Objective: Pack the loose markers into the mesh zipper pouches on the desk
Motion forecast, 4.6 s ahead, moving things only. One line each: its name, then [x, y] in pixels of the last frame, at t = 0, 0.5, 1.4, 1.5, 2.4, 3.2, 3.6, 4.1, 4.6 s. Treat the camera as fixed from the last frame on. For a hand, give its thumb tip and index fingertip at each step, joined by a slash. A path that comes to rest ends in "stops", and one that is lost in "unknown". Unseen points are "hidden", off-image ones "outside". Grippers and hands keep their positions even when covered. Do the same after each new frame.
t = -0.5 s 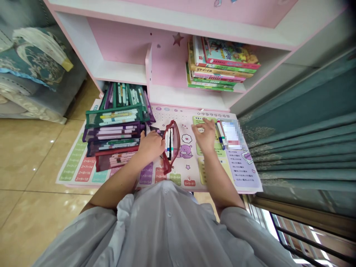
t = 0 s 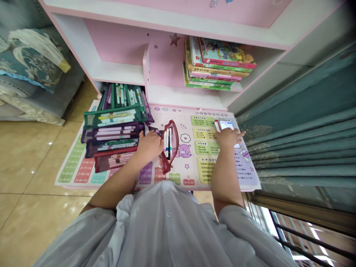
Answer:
white marker with green cap: [217, 127] [214, 125] [166, 142] stops
blue pen: [219, 138] [219, 138] [219, 138] [219, 138] hidden [187, 139] [171, 140] [169, 144] [169, 144]
right hand: [216, 132]/[221, 131] [210, 129]/[211, 130] [166, 141]/[171, 145] [166, 140]/[171, 145] [211, 131]/[213, 129] [188, 130]/[187, 134] [172, 133]/[173, 137] [167, 137]/[170, 140] [210, 124]/[210, 124]

